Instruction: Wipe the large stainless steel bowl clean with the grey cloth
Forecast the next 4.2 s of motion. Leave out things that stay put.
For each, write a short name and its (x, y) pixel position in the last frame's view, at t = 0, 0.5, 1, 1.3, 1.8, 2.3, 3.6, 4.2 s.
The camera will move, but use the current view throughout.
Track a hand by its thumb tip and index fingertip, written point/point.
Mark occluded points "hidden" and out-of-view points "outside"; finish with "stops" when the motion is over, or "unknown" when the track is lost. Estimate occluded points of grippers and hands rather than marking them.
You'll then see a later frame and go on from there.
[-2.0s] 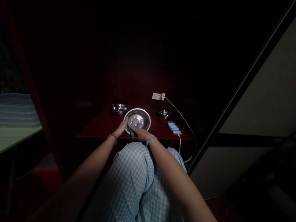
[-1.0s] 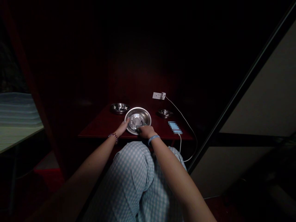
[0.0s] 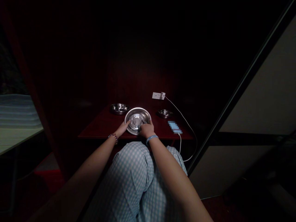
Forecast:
grey cloth: (141, 127) (143, 119) (142, 120) (141, 121) stops
right hand: (141, 130)/(141, 129) (142, 124)/(140, 119) (140, 127)/(138, 120) stops

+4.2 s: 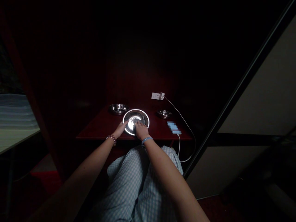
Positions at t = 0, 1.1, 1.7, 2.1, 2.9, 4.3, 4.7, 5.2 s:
grey cloth: (138, 123) (137, 124) (136, 123) (137, 124) (137, 125) (136, 131) (136, 133) (133, 132)
right hand: (138, 128)/(135, 122) (137, 130)/(135, 121) (136, 130)/(134, 121) (139, 131)/(134, 122) (137, 131)/(134, 122) (134, 134)/(132, 130) (137, 138)/(133, 131) (134, 138)/(131, 130)

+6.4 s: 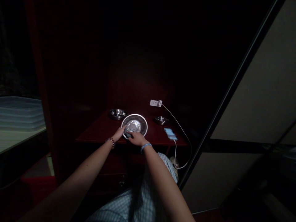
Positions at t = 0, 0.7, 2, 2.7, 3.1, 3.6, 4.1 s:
grey cloth: (129, 134) (130, 136) (128, 136) (129, 136) (129, 136) (129, 135) (136, 132)
right hand: (128, 137)/(126, 132) (130, 139)/(129, 135) (129, 140)/(128, 135) (129, 140)/(128, 135) (129, 140)/(128, 135) (131, 138)/(130, 135) (136, 136)/(136, 135)

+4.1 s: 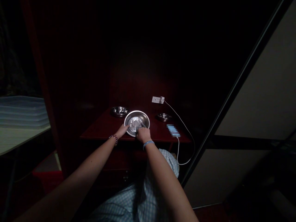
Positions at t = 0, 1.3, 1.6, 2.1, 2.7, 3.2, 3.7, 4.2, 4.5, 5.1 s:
grey cloth: (138, 129) (134, 131) (134, 131) (132, 132) (131, 132) (131, 131) (131, 132) (131, 132) (132, 132) (135, 132)
right hand: (138, 133)/(139, 132) (134, 135)/(135, 132) (134, 135)/(135, 131) (132, 136)/(133, 131) (132, 137)/(131, 130) (132, 137)/(131, 130) (132, 137)/(131, 130) (132, 137)/(131, 130) (133, 136)/(131, 130) (136, 135)/(136, 133)

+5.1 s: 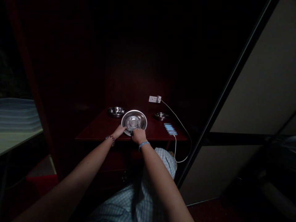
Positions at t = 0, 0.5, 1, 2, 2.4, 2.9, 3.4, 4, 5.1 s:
left hand: (128, 127)/(129, 124) (127, 127)/(129, 125) (128, 127)/(128, 124) (128, 127)/(129, 125) (127, 127)/(129, 124) (129, 125)/(127, 118) (131, 126)/(130, 123) stops
right hand: (134, 134)/(134, 133) (134, 135)/(133, 134) (133, 135)/(133, 134) (133, 135)/(132, 134) (133, 135)/(133, 134) (133, 135)/(131, 133) (130, 137)/(130, 128) stops

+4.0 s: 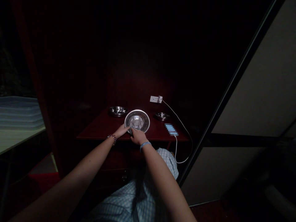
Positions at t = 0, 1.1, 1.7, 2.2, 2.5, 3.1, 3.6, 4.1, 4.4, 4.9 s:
grey cloth: (130, 131) (130, 131) (130, 131) (130, 131) (137, 129) (131, 131) (135, 131) (137, 129) (133, 131) (141, 126)
right hand: (131, 136)/(131, 129) (130, 136)/(130, 129) (130, 136)/(130, 129) (131, 136)/(130, 130) (136, 134)/(135, 132) (133, 135)/(131, 129) (135, 134)/(134, 132) (136, 135)/(136, 132) (134, 135)/(132, 132) (138, 133)/(137, 131)

